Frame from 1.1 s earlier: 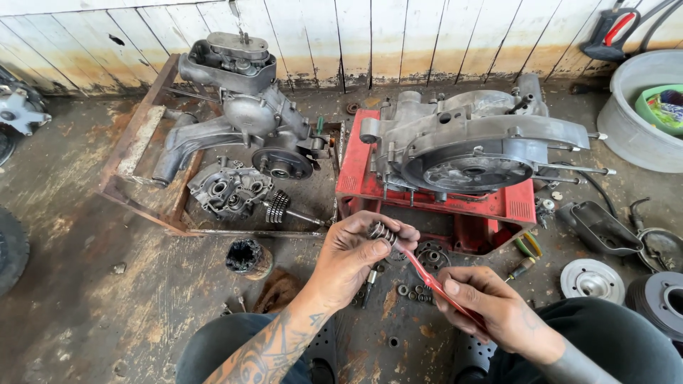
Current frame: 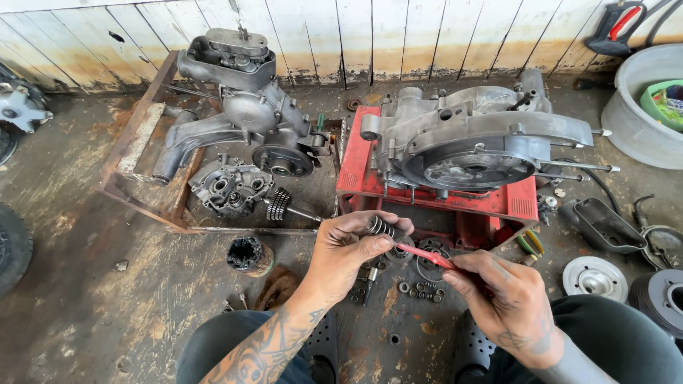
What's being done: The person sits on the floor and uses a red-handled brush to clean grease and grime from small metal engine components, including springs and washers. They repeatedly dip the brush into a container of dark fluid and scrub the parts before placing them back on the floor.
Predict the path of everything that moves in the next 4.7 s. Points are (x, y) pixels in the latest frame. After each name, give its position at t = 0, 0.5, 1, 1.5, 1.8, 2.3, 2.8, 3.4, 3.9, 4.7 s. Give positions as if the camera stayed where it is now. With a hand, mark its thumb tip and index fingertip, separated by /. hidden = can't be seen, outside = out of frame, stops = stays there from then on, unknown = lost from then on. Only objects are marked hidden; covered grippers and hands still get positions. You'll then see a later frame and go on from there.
red-handled toothbrush: (435, 259) (425, 274) (436, 272) (437, 260) (431, 284) (431, 267) (443, 261) (439, 259) (427, 254) (439, 244)
left hand: (389, 248)/(395, 219) (389, 242)/(392, 221) (389, 245)/(395, 223) (386, 240)/(395, 219) (385, 242)/(392, 218) (384, 241)/(391, 219) (385, 242)/(396, 218) (392, 240)/(400, 223) stops
right hand: (450, 278)/(455, 265) (436, 288)/(428, 282) (452, 272)/(451, 301) (451, 279)/(452, 275) (446, 282)/(437, 303) (453, 274)/(445, 285) (453, 285)/(461, 270) (459, 277)/(459, 277) (432, 277)/(436, 262) (448, 269)/(456, 252)

